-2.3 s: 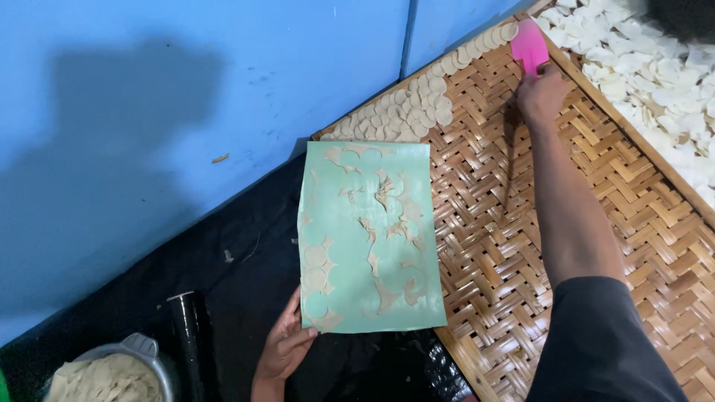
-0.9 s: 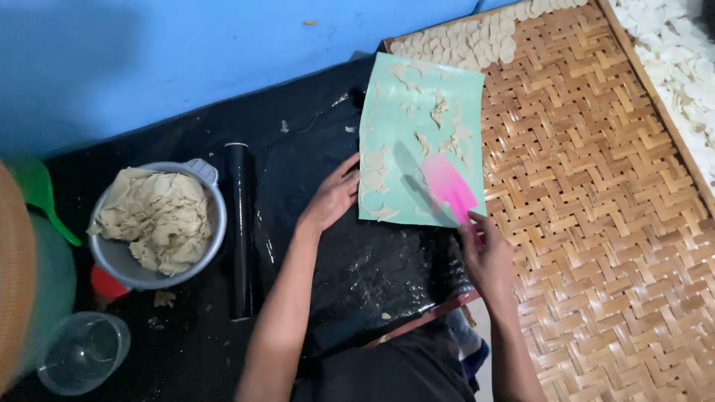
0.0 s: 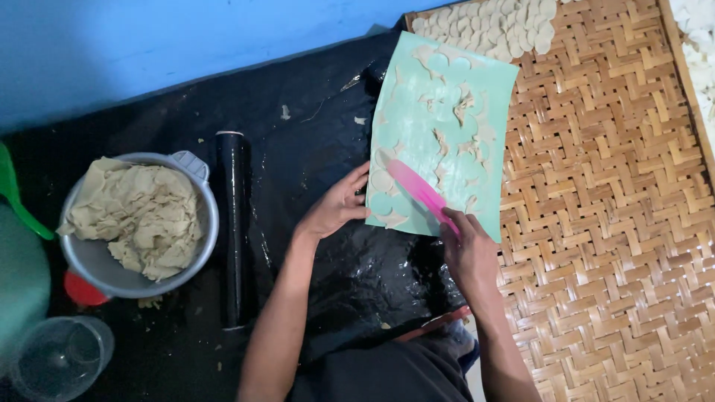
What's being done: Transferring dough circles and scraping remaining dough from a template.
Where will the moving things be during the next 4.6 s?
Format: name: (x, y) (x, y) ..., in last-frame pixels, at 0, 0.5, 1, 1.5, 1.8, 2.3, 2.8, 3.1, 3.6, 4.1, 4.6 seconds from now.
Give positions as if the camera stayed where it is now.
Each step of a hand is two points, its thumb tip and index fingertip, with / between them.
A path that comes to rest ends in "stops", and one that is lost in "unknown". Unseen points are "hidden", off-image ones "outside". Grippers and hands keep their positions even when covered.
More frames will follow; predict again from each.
pink spatula: (422, 192) (458, 171) (434, 163) (447, 172) (425, 173) (437, 156) (576, 67) (574, 34) (573, 28) (553, 55) (426, 206)
dough circle: (383, 160) (383, 160) (383, 160) (383, 160) (386, 155) (412, 131) (580, 21) outside stops
right hand: (444, 227)/(443, 210) (468, 209)/(471, 194) (453, 197)/(454, 181) (462, 204)/(469, 194) (442, 203)/(447, 193) (455, 198)/(450, 191) (570, 99)/(574, 99) (572, 61)/(572, 62) (570, 60)/(584, 49) (549, 104)/(560, 90) (449, 239)/(453, 226)

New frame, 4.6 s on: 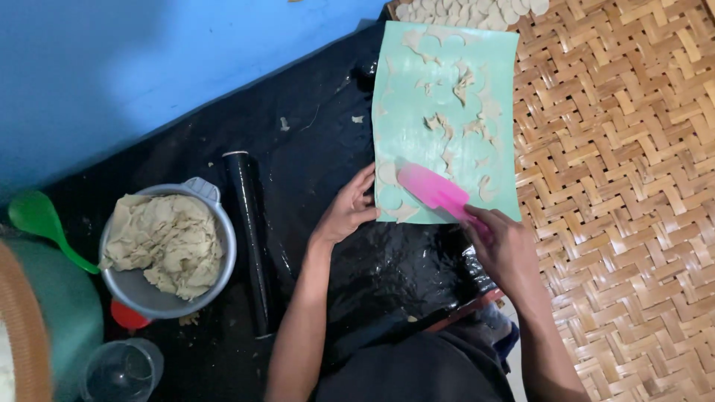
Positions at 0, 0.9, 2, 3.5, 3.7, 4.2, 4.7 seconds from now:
pink spatula: (438, 193) (456, 174) (430, 182) outside outside (468, 126) (488, 162)
dough circle: (389, 173) (389, 173) (387, 173) outside outside hidden hidden
right hand: (464, 224)/(468, 210) (476, 208)/(481, 195) (457, 209)/(460, 195) (592, 13)/(600, 6) (599, 8)/outside (495, 164)/(497, 145) (495, 203)/(501, 189)

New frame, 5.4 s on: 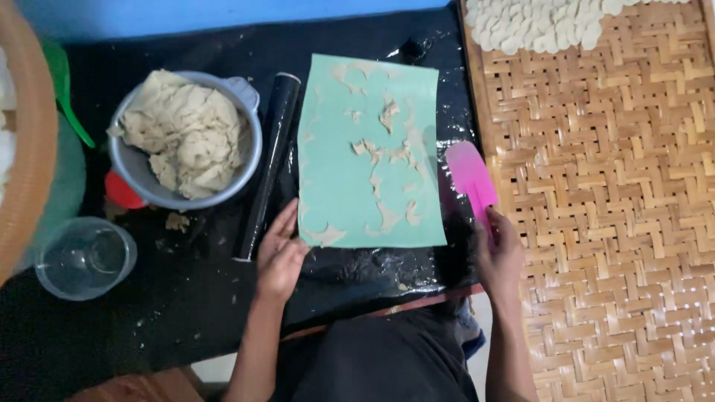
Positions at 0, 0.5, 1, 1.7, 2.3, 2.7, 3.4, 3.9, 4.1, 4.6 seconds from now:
mint green plastic sheet: (370, 153) (358, 148) (363, 143) (357, 139) (358, 137) (360, 137) (357, 138) (360, 140) (359, 143) (365, 144)
pink spatula: (475, 183) (440, 137) (450, 157) (400, 179) (346, 226) (382, 160) (344, 194) (310, 88) (352, 113) (435, 135)
dough scraps: (383, 152) (383, 152) (384, 151) (354, 173) (347, 170) (347, 170) (338, 166) (294, 73) (342, 141) (342, 141)
left hand: (304, 241)/(299, 201) (314, 241)/(296, 208) (319, 238)/(299, 205) (316, 234)/(296, 206) (286, 228)/(299, 204) (299, 229)/(299, 202) (315, 231)/(298, 201) stops
right hand: (483, 223)/(490, 209) (456, 170)/(457, 154) (472, 193)/(472, 172) (437, 212)/(423, 191) (393, 242)/(369, 222) (410, 203)/(405, 180) (385, 230)/(370, 198) (333, 134)/(329, 103) (368, 154)/(357, 147) (448, 184)/(452, 172)

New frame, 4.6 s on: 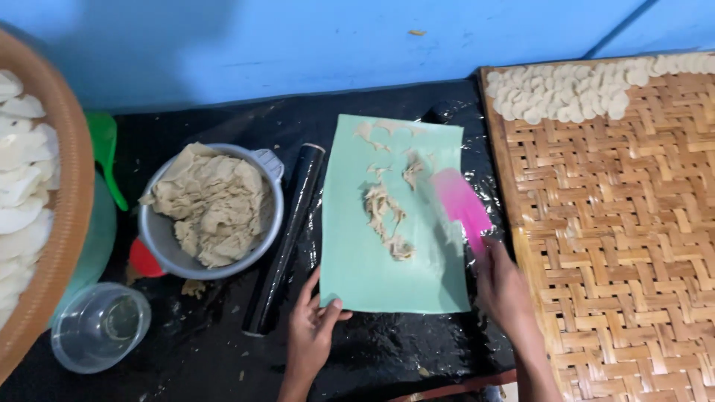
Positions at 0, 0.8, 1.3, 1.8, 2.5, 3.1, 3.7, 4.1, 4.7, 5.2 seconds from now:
pink spatula: (464, 208) (472, 160) (428, 193) (445, 163) (410, 241) (427, 222) (453, 283) (442, 241) (456, 254) (422, 251)
dough scraps: (385, 217) (385, 217) (391, 222) (392, 213) (395, 222) (397, 237) (401, 247) (393, 234) (402, 236) (392, 242)
right hand: (478, 257)/(482, 244) (490, 194)/(492, 179) (467, 223)/(453, 200) (470, 198)/(469, 182) (473, 250)/(442, 236) (469, 245)/(456, 226) (510, 307)/(486, 280) (481, 267)/(478, 253) (491, 291)/(493, 279) (466, 300)/(454, 269)

